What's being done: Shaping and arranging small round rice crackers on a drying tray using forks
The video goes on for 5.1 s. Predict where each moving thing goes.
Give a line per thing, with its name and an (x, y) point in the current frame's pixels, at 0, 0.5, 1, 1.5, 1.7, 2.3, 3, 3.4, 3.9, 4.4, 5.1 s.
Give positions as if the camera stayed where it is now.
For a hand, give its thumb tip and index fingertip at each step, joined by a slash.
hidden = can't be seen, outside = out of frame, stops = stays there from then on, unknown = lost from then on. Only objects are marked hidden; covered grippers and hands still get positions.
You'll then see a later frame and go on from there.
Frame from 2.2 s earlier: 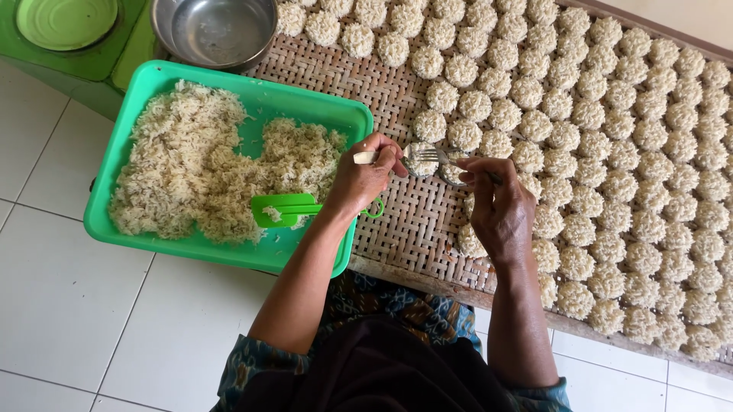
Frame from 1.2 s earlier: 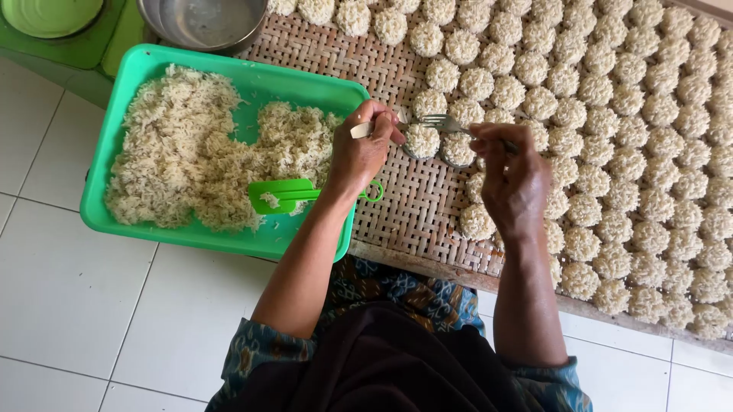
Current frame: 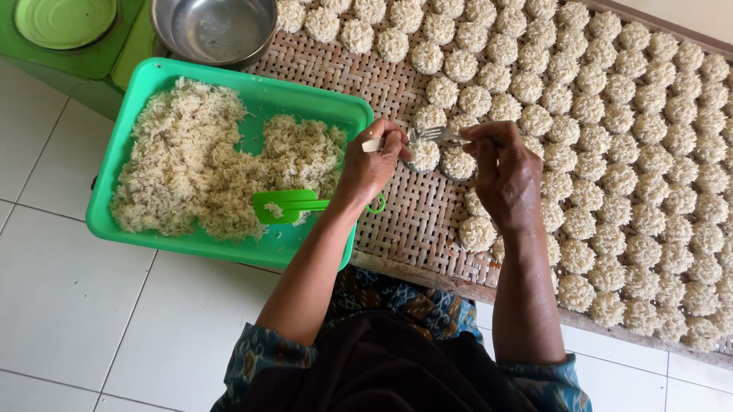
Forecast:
metal fork: (387, 141) (391, 145) (390, 147) (418, 208) (421, 230) (419, 238) (294, 155) (130, 12) (144, 13) (144, 18) hidden
metal fork: (463, 140) (471, 150) (490, 150) (558, 226) (529, 260) (525, 259) (301, 127) (141, 5) (155, 31) (166, 53) hidden
left hand: (394, 138)/(406, 142) (401, 142)/(412, 146) (401, 146)/(411, 150) (439, 206)/(440, 213) (435, 228)/(438, 234) (428, 238)/(436, 244) (308, 147)/(324, 156) (139, 2)/outside (172, 20)/(180, 32) (170, 26)/(175, 29) (170, 31)/(144, 23)
right hand: (486, 136)/(475, 134) (492, 151)/(486, 150) (515, 152)/(509, 153) (592, 226)/(597, 227) (553, 276)/(559, 273) (540, 285)/(532, 288) (360, 212)/(345, 206) (252, 21)/(234, 9) outside (203, 19)/(196, 22) outside

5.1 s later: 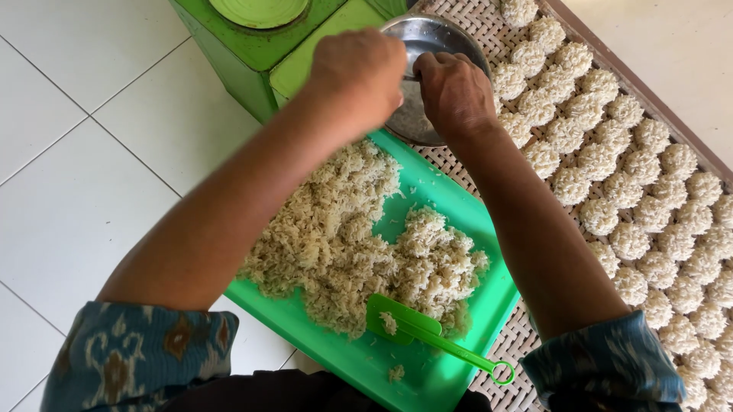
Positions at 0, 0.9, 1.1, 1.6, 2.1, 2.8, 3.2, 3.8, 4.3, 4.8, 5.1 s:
metal fork: hidden hidden hidden (488, 227) outside outside outside outside outside outside outside
metal fork: hidden hidden hidden (508, 227) outside outside outside outside outside outside outside
metal ring mold: (593, 374) (593, 374) (593, 374) (593, 374) (593, 374) outside outside outside outside outside outside
left hand: (380, 90)/(363, 71) (363, 108)/(355, 85) (360, 118)/(356, 102) (447, 284)/(461, 266) outside outside outside outside outside outside outside
right hand: (426, 68)/(427, 78) (485, 67)/(477, 78) (452, 102)/(449, 114) (524, 287)/(514, 295) outside outside/(668, 410) outside/(670, 411) outside/(673, 411) outside/(668, 410) outside outside

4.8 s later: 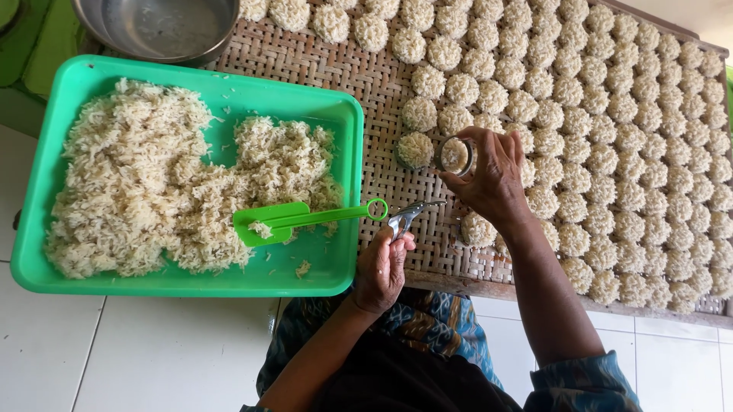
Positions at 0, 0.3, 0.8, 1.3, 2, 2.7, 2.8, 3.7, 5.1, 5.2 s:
metal fork: (397, 223) (394, 225) (392, 230) (398, 215) (353, 157) (343, 162) (340, 162) (338, 162) (253, 158) (208, 164)
metal fork: (407, 220) (404, 223) (403, 227) (409, 209) (366, 152) (356, 155) (353, 156) (352, 156) (268, 151) (222, 155)
metal ring mold: (456, 156) (470, 167) (445, 195) (430, 197) stops
metal ring mold: (415, 152) (415, 152) (415, 152) (415, 152) (411, 154) (413, 150) (413, 150) (412, 148) (394, 182) (364, 213)
left hand: (399, 240)/(409, 240) (397, 241)/(408, 241) (395, 246)/(406, 246) (402, 232)/(411, 232) (360, 195)/(372, 190) (352, 199)/(364, 194) (349, 199)/(362, 194) (349, 198)/(361, 195) (273, 198)/(286, 191) (235, 201)/(253, 190)
right hand: (446, 177)/(462, 133) (463, 186)/(484, 144) (435, 214)/(459, 175) (425, 175)/(449, 142) (400, 166)/(422, 129) (402, 161)/(422, 120) (404, 160)/(424, 118) (408, 163)/(424, 120) (412, 155)/(404, 154) (378, 117)/(373, 122)

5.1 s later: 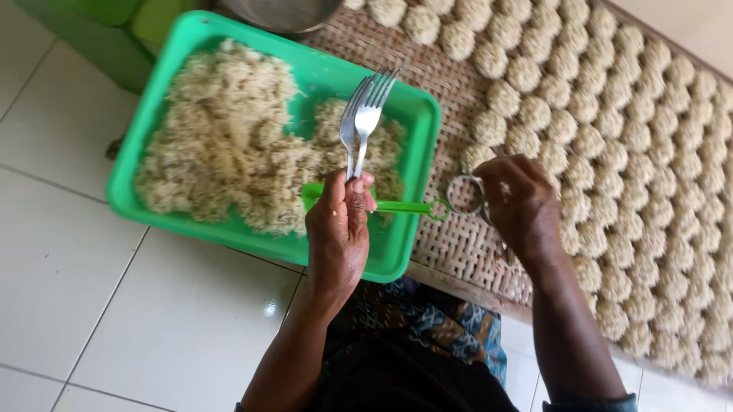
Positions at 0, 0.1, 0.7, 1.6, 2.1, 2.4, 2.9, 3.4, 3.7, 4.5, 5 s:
metal fork: (348, 143) (312, 139) (130, 192) (173, 222) (225, 220) (251, 216) (259, 213) (274, 201) (269, 198) (275, 196) (220, 195)
metal fork: (363, 140) (327, 133) (144, 177) (189, 208) (243, 210) (270, 207) (277, 202) (292, 196) (287, 191) (292, 191) (238, 187)
metal ring mold: (465, 195) (440, 209) stops
clump of sticky rice: hidden hidden (323, 122) (347, 113) (352, 146) (354, 152) (369, 159) (368, 157) (460, 165) (472, 213) hidden
left hand: (357, 183)/(368, 179) (328, 177)/(342, 172) (167, 219)/(195, 207) (204, 254)/(232, 239) (251, 258)/(279, 247) (275, 255)/(297, 247) (279, 251)/(302, 245) (290, 239)/(312, 234) (287, 233)/(308, 228) (295, 230)/(314, 227) (246, 228)/(269, 222)
right hand: (480, 174)/(473, 171) (464, 132)/(459, 135) (311, 114)/(305, 96) (335, 125)/(329, 104) (350, 135)/(341, 118) (351, 142)/(346, 128) (362, 150)/(355, 140) (365, 146)/(351, 131) (469, 166)/(447, 147) (478, 216)/(482, 212) (374, 139)/(359, 128)

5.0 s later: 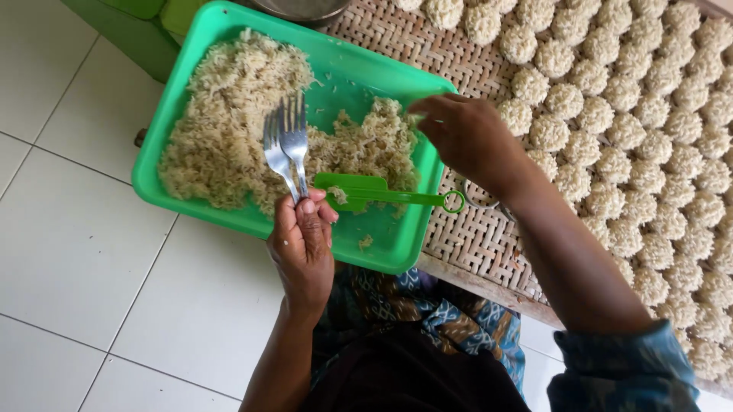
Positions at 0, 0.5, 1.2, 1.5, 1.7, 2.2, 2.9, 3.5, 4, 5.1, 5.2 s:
metal fork: (284, 173) (282, 178) (288, 180) (291, 180) (294, 180) (305, 178) (317, 178) (320, 178) (326, 179) (490, 227) (503, 236)
metal fork: (299, 166) (296, 171) (302, 172) (305, 173) (308, 172) (318, 171) (332, 172) (334, 173) (340, 175) (505, 233) (516, 241)
clump of sticky rice: (387, 121) (388, 128) (389, 135) (411, 126) (415, 122) (499, 164) (484, 192) (484, 192) (473, 195) (481, 194) (481, 194)
left hand: (305, 202)/(324, 199) (298, 204)/(322, 195) (305, 205)/(325, 198) (306, 205)/(328, 199) (309, 205)/(331, 199) (327, 206)/(339, 203) (336, 205)/(352, 204) (339, 206)/(355, 204) (343, 206)/(358, 206) (479, 251)/(481, 265) (493, 258)/(487, 275)
right hand: (419, 124)/(406, 114) (344, 118)/(362, 129) (388, 141)/(372, 120) (408, 126)/(398, 118) (413, 126)/(407, 113) (518, 178)/(492, 162) (502, 181)/(491, 166) (506, 186)/(497, 180) (482, 200)/(475, 193) (507, 261)/(485, 244) (508, 259)/(493, 252)

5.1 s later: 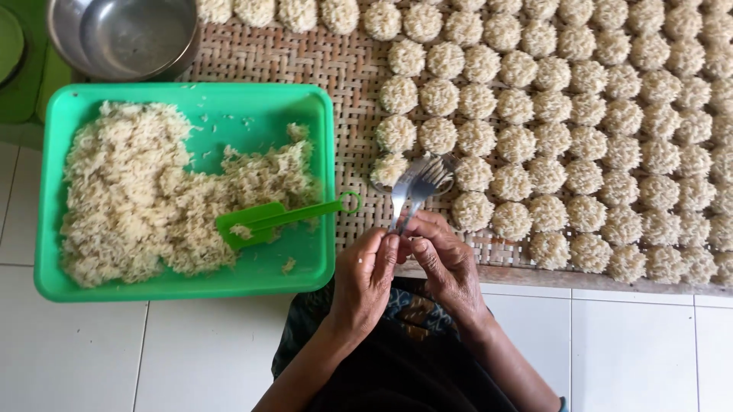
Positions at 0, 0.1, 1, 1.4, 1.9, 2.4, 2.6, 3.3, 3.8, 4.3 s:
metal fork: (396, 208) (416, 210) (388, 187) (389, 193) (398, 193) (388, 192) (394, 195) (398, 194) (406, 192) (405, 191)
metal fork: (410, 211) (429, 212) (543, 209) (571, 213) (528, 186) (500, 187) (496, 191) (513, 203) (506, 195) (498, 192)
left hand: (388, 238)/(400, 249) (409, 239)/(414, 255) (372, 213)/(378, 186) (372, 215)/(378, 195) (386, 213)/(392, 200) (370, 206)/(377, 195) (381, 212)/(388, 201) (385, 209)/(391, 198) (391, 213)/(398, 201) (390, 213)/(396, 201)
right hand: (413, 243)/(394, 229) (423, 236)/(409, 231) (541, 214)/(553, 208) (607, 215)/(623, 210) (563, 190)/(572, 181) (522, 188)/(515, 183) (520, 194)/(516, 184) (537, 199)/(538, 187) (532, 192)/(527, 184) (521, 190)/(511, 187)

